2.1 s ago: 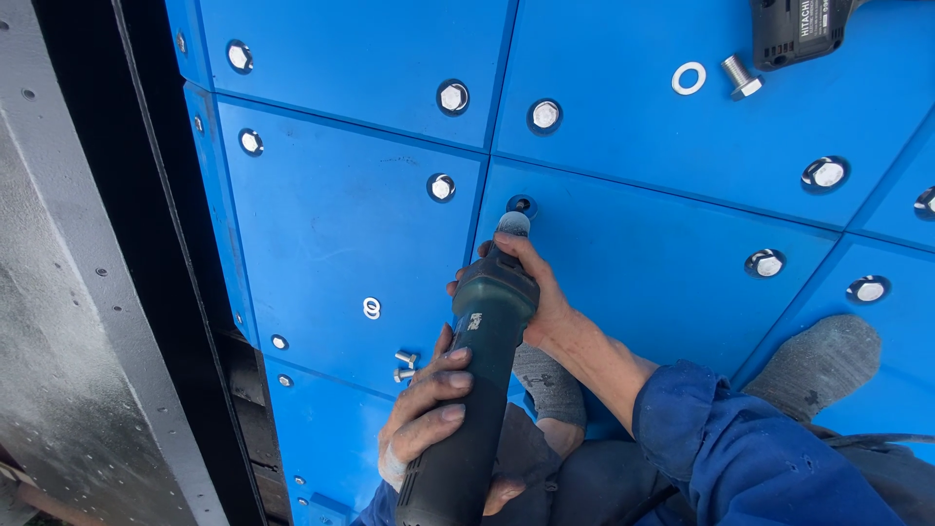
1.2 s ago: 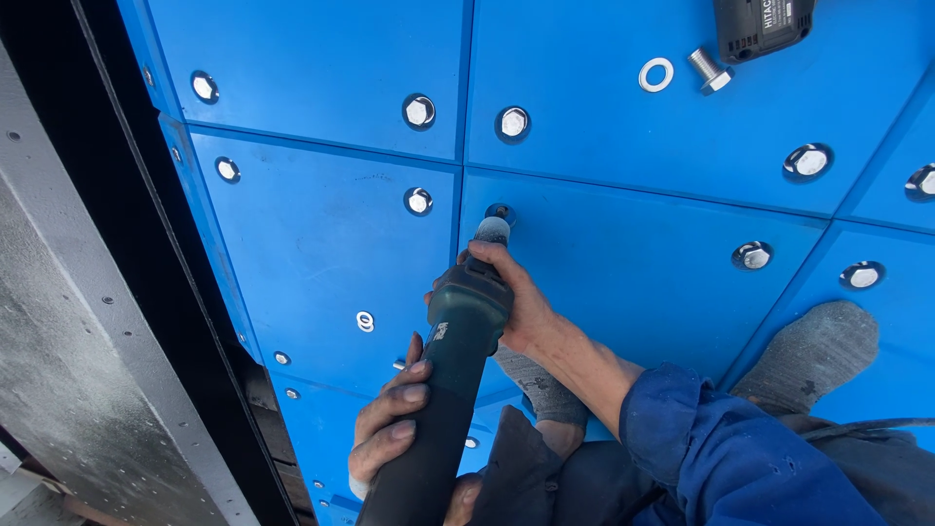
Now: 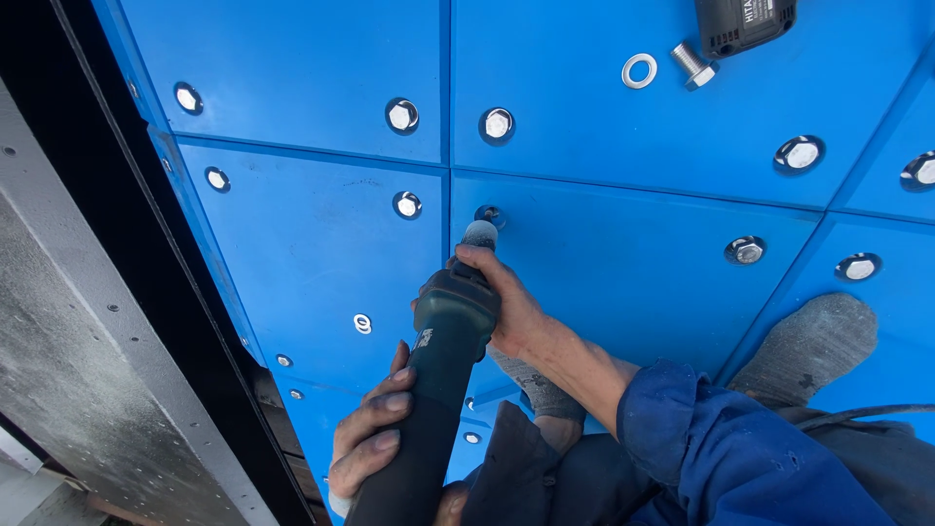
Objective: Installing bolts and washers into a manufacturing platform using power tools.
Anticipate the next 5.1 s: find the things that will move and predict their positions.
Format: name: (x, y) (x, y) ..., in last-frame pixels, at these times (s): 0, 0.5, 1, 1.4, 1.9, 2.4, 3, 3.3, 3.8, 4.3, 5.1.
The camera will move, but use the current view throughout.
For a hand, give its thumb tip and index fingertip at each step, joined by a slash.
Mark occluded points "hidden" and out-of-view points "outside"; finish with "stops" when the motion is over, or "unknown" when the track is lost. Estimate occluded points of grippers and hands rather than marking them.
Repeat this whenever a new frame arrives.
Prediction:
green and black corded die grinder: (441, 357) (458, 365) (453, 359) (442, 347) (439, 353) (459, 366) (457, 360) (450, 351) (444, 344) (441, 369) (448, 358)
left hand: (474, 476)/(399, 435) (498, 485)/(425, 451) (487, 475)/(415, 443) (469, 458)/(390, 418) (469, 463)/(392, 425) (499, 488)/(435, 452) (494, 480)/(417, 447) (482, 464)/(404, 429) (471, 452)/(394, 411) (469, 482)/(397, 448) (482, 476)/(402, 437)
right hand: (466, 255)/(443, 279) (473, 257)/(448, 276) (472, 255)/(450, 274) (471, 247)/(450, 271) (466, 250)/(448, 274) (473, 259)/(452, 279) (470, 254)/(452, 277) (471, 248)/(452, 273) (472, 243)/(457, 264) (462, 261)/(445, 285) (469, 255)/(447, 282)

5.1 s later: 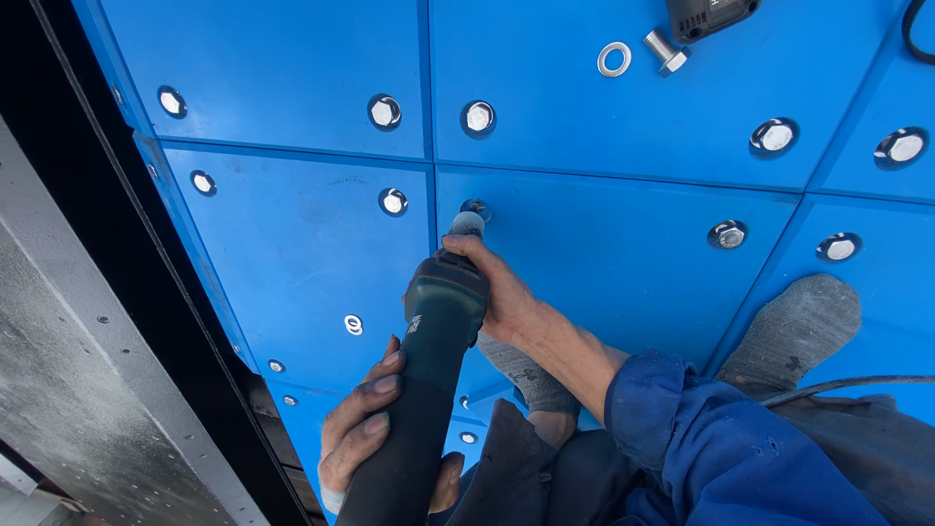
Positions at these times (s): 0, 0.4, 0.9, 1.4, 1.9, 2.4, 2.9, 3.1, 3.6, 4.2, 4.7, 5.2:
green and black corded die grinder: (432, 343) (428, 329) (427, 330) (428, 372) (645, 219) (580, 242) (589, 238) (592, 238) (591, 241) (403, 335) (348, 436) (415, 391)
left hand: (467, 458)/(384, 418) (464, 437)/(379, 397) (452, 436)/(371, 394) outside/(353, 524) (509, 303)/(463, 253) (522, 247)/(476, 191) (511, 283)/(477, 241) (525, 283)/(474, 237) (603, 328)/(576, 282) (486, 488)/(326, 459) outside (442, 512)/(368, 492)
right hand: (453, 244)/(432, 271) (452, 234)/(437, 258) (456, 237)/(443, 257) (465, 219)/(425, 235) (620, 104)/(611, 114) (543, 185)/(581, 158) (547, 192)/(596, 161) (546, 181)/(603, 150) (537, 220)/(584, 165) (416, 182)/(417, 190) (386, 331)/(368, 346) (439, 285)/(409, 312)

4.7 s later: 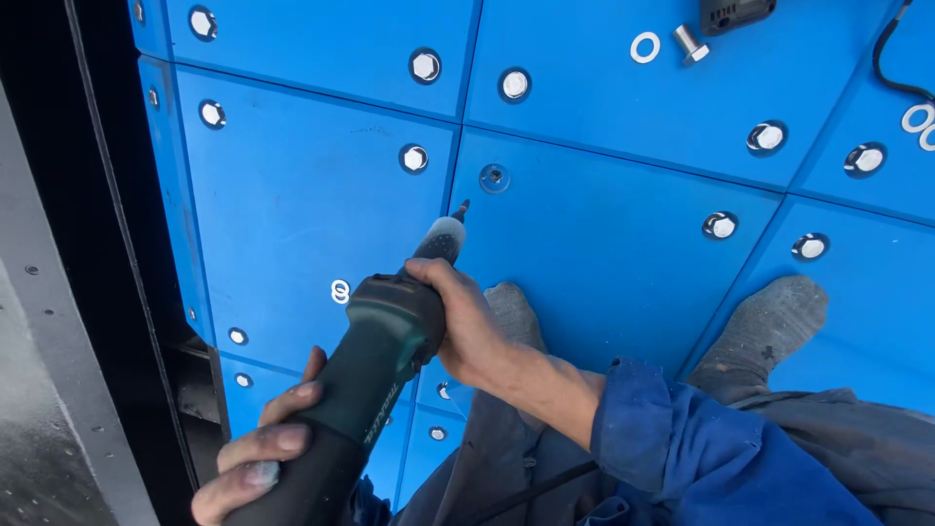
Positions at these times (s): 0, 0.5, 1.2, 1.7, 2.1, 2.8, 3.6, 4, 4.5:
green and black corded die grinder: (373, 358) (445, 324) (495, 310) (494, 306) (479, 304) (461, 278) (455, 266) (445, 270) (455, 300)
left hand: (310, 486)/(275, 450) (470, 441)/(403, 404) (541, 425)/(517, 389) (530, 417)/(516, 390) (524, 412)/(487, 381) (498, 380)/(443, 324) (482, 367)/(431, 299) (459, 376)/(399, 313) (495, 411)/(426, 363)
right hand: (418, 263)/(394, 280) (472, 230)/(434, 258) (498, 222)/(464, 243) (499, 222)/(462, 236) (492, 220)/(457, 239) (484, 209)/(455, 230) (485, 203)/(458, 224) (480, 206)/(451, 225) (478, 219)/(450, 242)

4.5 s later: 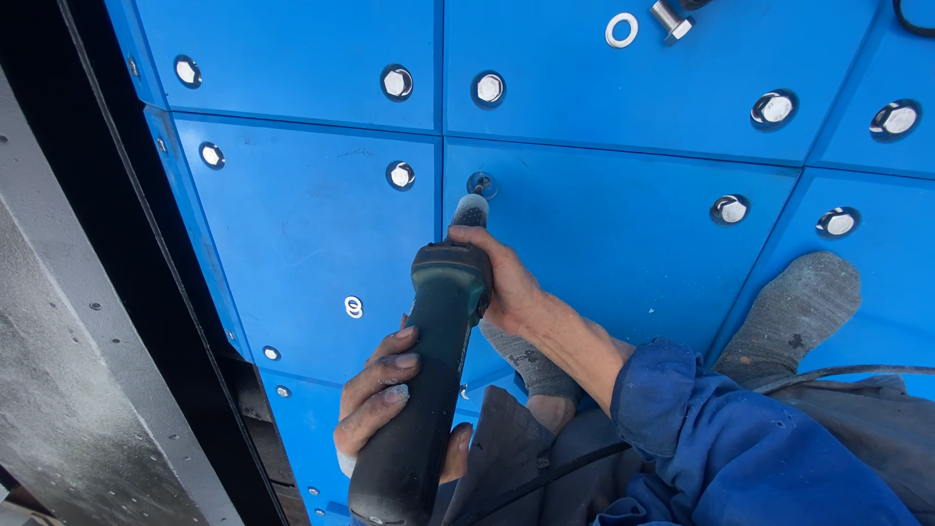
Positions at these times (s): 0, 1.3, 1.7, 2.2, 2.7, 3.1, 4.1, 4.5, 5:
green and black corded die grinder: (438, 319) (473, 308) (459, 308) (439, 316) (462, 318) (444, 303) (400, 333) (625, 167) (606, 159)
left hand: (479, 431)/(398, 395) (522, 404)/(472, 378) (505, 406)/(439, 376) (477, 426)/(394, 385) (507, 422)/(445, 391) (482, 407)/(401, 361) (433, 482)/(324, 456) (508, 309)/(454, 265) (531, 242)/(484, 173)
right hand: (463, 229)/(439, 254) (480, 221)/(448, 256) (476, 226)/(443, 254) (464, 230)/(437, 257) (474, 226)/(441, 259) (468, 219)/(444, 242) (449, 248)/(394, 259) (630, 148)/(604, 50) (558, 177)/(576, 92)

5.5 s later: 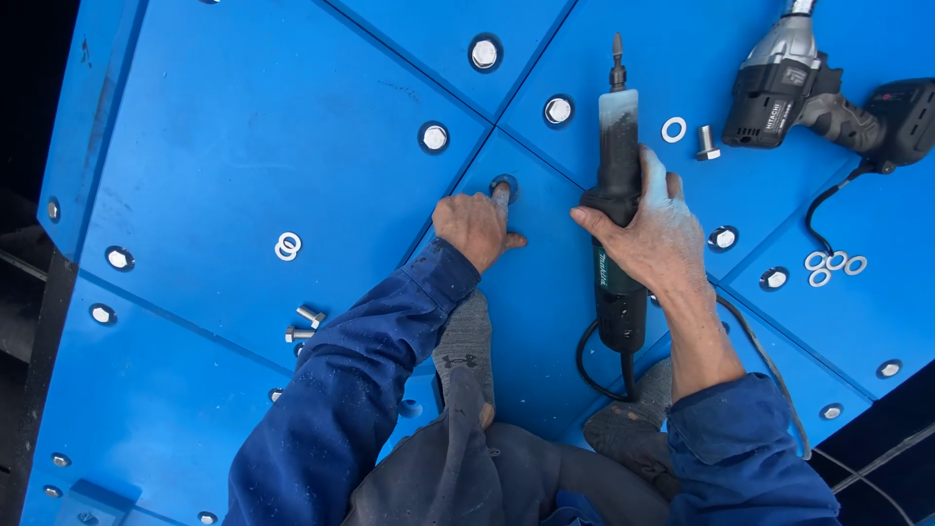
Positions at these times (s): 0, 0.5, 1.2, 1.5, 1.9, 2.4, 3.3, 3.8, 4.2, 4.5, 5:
silver flat washer: (673, 130) (673, 130) (673, 130) (673, 130) (673, 130) (679, 183) (694, 204) (697, 213) (676, 216) (645, 206) (572, 200)
left hand: (520, 253)/(502, 187) (528, 248)/(507, 183) (567, 303)/(566, 251) (555, 302)/(554, 251) (543, 298)/(542, 269) (532, 292)/(531, 274) (528, 236)/(506, 191) (487, 212)/(473, 213) (505, 200)/(497, 192) (513, 196)/(507, 188) (414, 202)/(406, 192)
right hand: (576, 216)/(652, 151) (681, 168)/(706, 134) (575, 249)/(648, 184) (625, 237)/(667, 172) (667, 179)/(693, 135) (658, 185)/(684, 164) (674, 208)/(705, 194) (688, 216)/(709, 203) (673, 222)/(678, 211) (649, 215)/(654, 196) (508, 204)/(509, 197)

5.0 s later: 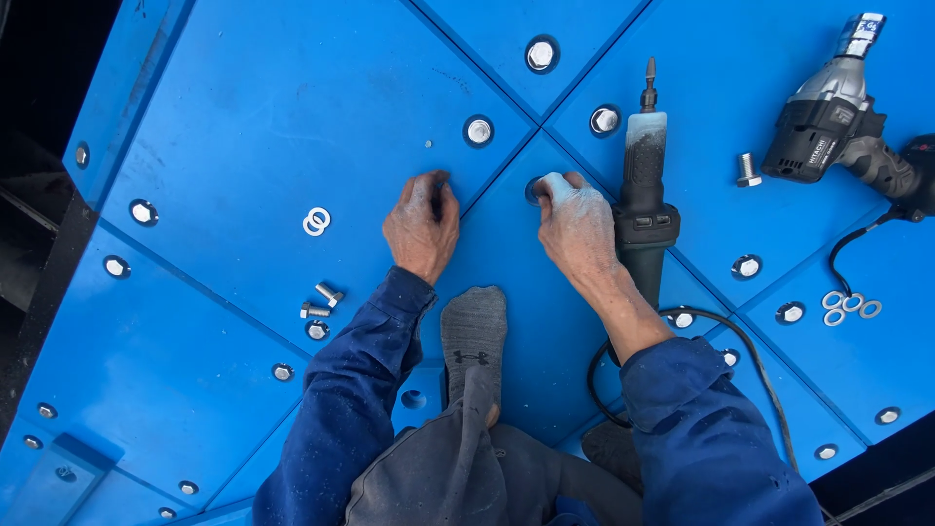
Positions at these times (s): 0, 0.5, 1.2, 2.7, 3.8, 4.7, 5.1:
silver flat washer: (604, 199) (539, 186) (539, 186) hidden hidden hidden hidden
silver hex bolt: (748, 171) (748, 167) (733, 176) (535, 188) stops
left hand: (446, 183)/(439, 172) (559, 234)/(549, 201) (480, 188)/(461, 153) (465, 184)/(443, 148) stops
right hand: (541, 196)/(542, 190) (728, 189)/(746, 171) (709, 185)/(734, 177) (536, 198)/(549, 194) (529, 197)/(545, 187) (545, 198)/(549, 179) (524, 201)/(545, 191)

